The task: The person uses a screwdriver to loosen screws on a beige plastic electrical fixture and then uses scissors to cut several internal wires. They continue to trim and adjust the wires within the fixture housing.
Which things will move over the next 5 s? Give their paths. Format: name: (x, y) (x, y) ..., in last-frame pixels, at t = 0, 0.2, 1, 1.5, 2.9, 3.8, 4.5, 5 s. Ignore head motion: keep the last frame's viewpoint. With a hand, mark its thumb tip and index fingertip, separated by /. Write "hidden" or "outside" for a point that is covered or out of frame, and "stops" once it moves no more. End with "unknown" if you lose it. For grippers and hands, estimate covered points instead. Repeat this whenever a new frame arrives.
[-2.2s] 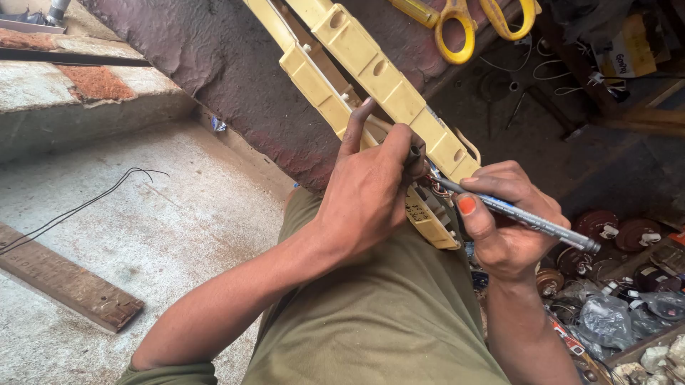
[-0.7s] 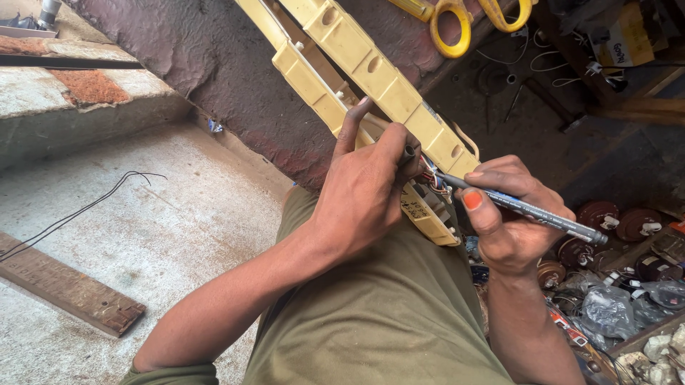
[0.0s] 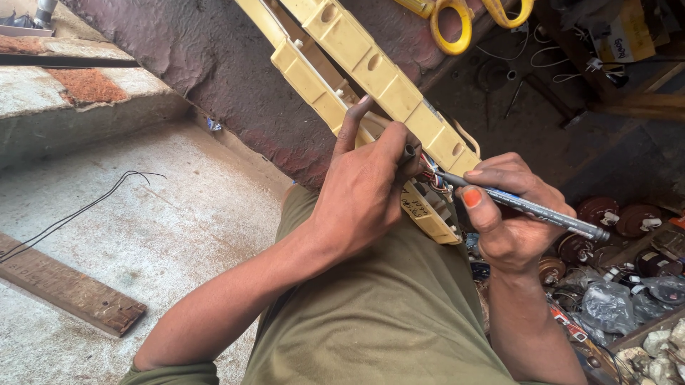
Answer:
silver and blue marker pen: (524, 205) (524, 207) (527, 207) (526, 207) (496, 338) (638, 207) hidden hidden
black marker cap: (408, 154) (409, 155) (406, 156) (406, 156) (391, 286) hidden hidden hidden
beige fixture cover with buttons: (329, 102) (329, 102) (327, 103) (326, 104) (355, 161) (355, 161) (341, 147) (323, 143)
beige fixture base with holes: (380, 75) (380, 75) (380, 75) (380, 75) (380, 75) (380, 75) (382, 91) (373, 80)
left hand: (408, 165)/(405, 151) (412, 163)/(406, 152) (408, 165)/(404, 154) (409, 166)/(404, 155) (390, 254)/(386, 257) (515, 257)/(488, 239) (424, 226)/(351, 192) (410, 238)/(344, 184)
right hand: (472, 193)/(475, 177) (470, 193)/(474, 180) (471, 194)/(475, 181) (472, 193)/(476, 181) (431, 330)/(447, 295) (576, 219)/(571, 215) (443, 198)/(418, 196) (410, 207)/(401, 191)

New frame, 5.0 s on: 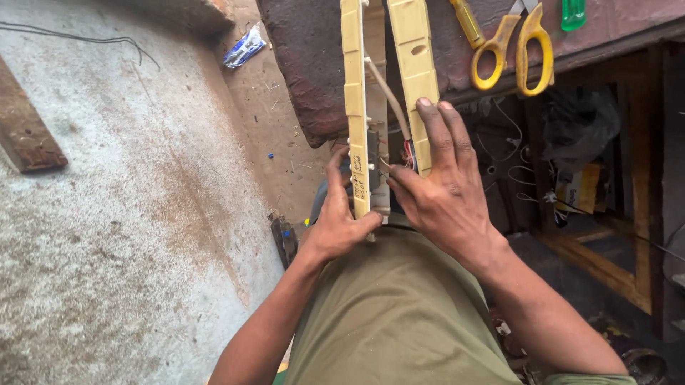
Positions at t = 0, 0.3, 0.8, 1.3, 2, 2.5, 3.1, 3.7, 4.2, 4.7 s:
yellow-handled scissors: (518, 24) (518, 24) (515, 25) (551, 106) (397, 264) (396, 248) (391, 237) (395, 240) (396, 249) (413, 286)
beige fixture cover with buttons: (355, 102) (357, 97) (362, 87) (360, 76) (360, 93) (358, 92) (359, 94) (359, 94) (360, 92) (357, 86)
left hand: (376, 216)/(345, 149) (382, 216)/(351, 146) (391, 182)/(387, 144) (396, 148)/(404, 149) (400, 147)/(388, 147) (400, 148)/(389, 148) (396, 150)/(387, 154) (396, 147)/(389, 152) (396, 134)/(393, 144) (385, 153)/(392, 153)
right hand: (395, 185)/(396, 169) (391, 169)/(400, 161) (506, 69)/(528, 62) (558, 163)/(553, 139) (412, 309)/(390, 313) (406, 278)/(385, 292) (394, 255)/(378, 276) (404, 264)/(390, 282) (388, 274)/(381, 290) (408, 331)/(405, 333)

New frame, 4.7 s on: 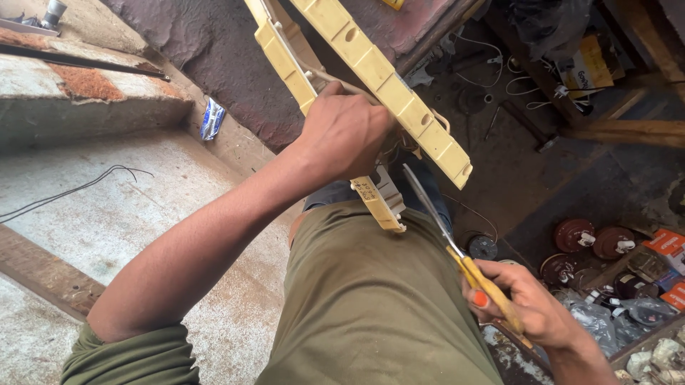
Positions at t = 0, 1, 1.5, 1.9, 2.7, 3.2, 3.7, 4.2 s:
yellow-handled scissors: (459, 255) (482, 173) (497, 137) (502, 132) (494, 129) (469, 112) (463, 94) (460, 93)
beige fixture cover with buttons: (306, 101) (314, 109) (313, 128) (313, 130) (313, 123) stops
left hand: (366, 144)/(373, 140) (388, 148)/(369, 132) (376, 141)/(349, 140) (384, 141)/(340, 139) (383, 136)/(340, 134) (375, 139)/(334, 148) (382, 134)/(332, 141) (378, 134)/(332, 140)
right hand: (474, 302)/(475, 303) (487, 244)/(491, 195) (513, 183)/(507, 156) (517, 177)/(515, 171) (505, 177)/(505, 161) (480, 178)/(485, 132) (485, 134)/(485, 111) (469, 156)/(471, 102)

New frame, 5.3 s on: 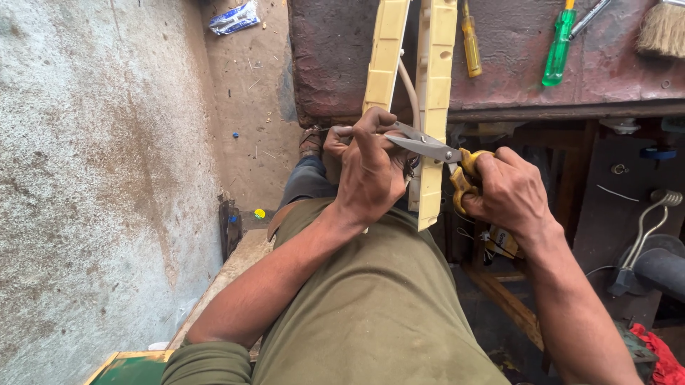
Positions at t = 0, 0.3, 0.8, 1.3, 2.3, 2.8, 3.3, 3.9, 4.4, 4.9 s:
silver and blue marker pen: (591, 15) (591, 15) (591, 15) (591, 15) (591, 15) (591, 15) (604, 43) (484, 262) (446, 345) (513, 232)
black marker cap: hidden hidden hidden hidden hidden hidden hidden (426, 241) (383, 321) (394, 240)
yellow-handled scissors: (455, 158) (463, 156) (519, 67) (543, 69) stops
beige fixture cover with buttons: (378, 101) (377, 99) (386, 102) (386, 100) (412, 82) (410, 78) (412, 76) (412, 94) stops
left hand: (411, 140)/(353, 125) (415, 148)/(346, 124) (432, 156)/(408, 120) (424, 159)/(416, 117) (421, 159)/(430, 158) (415, 169)/(413, 158) (411, 170)/(409, 156) (426, 259)/(425, 219) (375, 343)/(355, 319) (382, 199)/(365, 184)
right hand: (469, 183)/(478, 163) (466, 195)/(487, 162) (495, 114)/(517, 94) (443, 153)/(448, 136) (596, 101)/(600, 95) (670, 29)/(661, 17) (650, 48)/(644, 42) (471, 259)/(476, 239) (410, 337)/(413, 311) (488, 222)/(496, 205)

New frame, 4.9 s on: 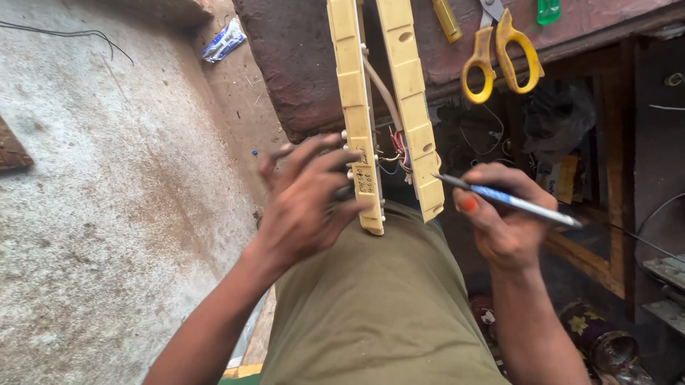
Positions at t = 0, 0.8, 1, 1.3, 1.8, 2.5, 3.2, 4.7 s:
silver and blue marker pen: (508, 200) (472, 181) (469, 181) stops
black marker cap: (371, 247) (368, 138) stops
left hand: (356, 206)/(333, 196) (379, 154)/(373, 143) (380, 154)/(372, 143) (383, 155)/(370, 145) (381, 153)/(375, 142) (382, 154)/(381, 143) stops
right hand: (470, 202)/(476, 181) (420, 171)/(427, 159) (416, 171)/(425, 159) (416, 168)/(424, 158) (415, 169)/(424, 157) (418, 169)/(425, 156) stops

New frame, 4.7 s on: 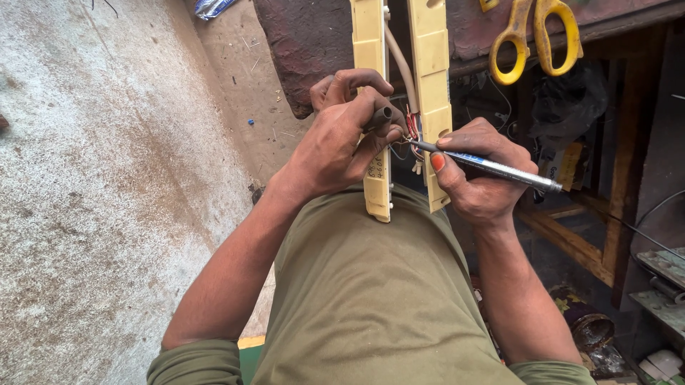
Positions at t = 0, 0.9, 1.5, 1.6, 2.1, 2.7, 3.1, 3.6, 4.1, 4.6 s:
silver and blue marker pen: (487, 166) (502, 253) (505, 281) (515, 280) outside outside hidden hidden hidden hidden
black marker cap: (381, 117) (381, 194) hidden hidden hidden hidden hidden hidden hidden hidden
yellow-handled scissors: (532, 11) (532, 11) (532, 11) (532, 11) (532, 11) outside (554, 32) outside (538, 154) (413, 255)
beige fixture cover with buttons: (370, 71) (376, 72) (376, 72) (376, 72) (381, 61) (383, 61) (384, 61) (353, 63) (370, 48) (393, 53)
small yellow screwdriver: (488, 4) (488, 4) (488, 4) (488, 4) (488, 4) (488, 4) outside outside outside hidden
left hand: (398, 133)/(397, 117) (381, 185)/(385, 173) (417, 223)/(415, 223) (424, 220)/(422, 216) (379, 159)/(342, 98) (392, 120)/(390, 107) (388, 110)/(356, 70) (366, 158)/(333, 88) (383, 152)/(329, 71) (390, 160)/(354, 79)
right hand: (438, 153)/(444, 141) (450, 228)/(462, 202) (426, 248)/(444, 234) (431, 238)/(447, 223) outside (512, 40)/(533, 23) outside (498, 54)/(535, 25) (533, 221)/(529, 186) (414, 304)/(426, 277)

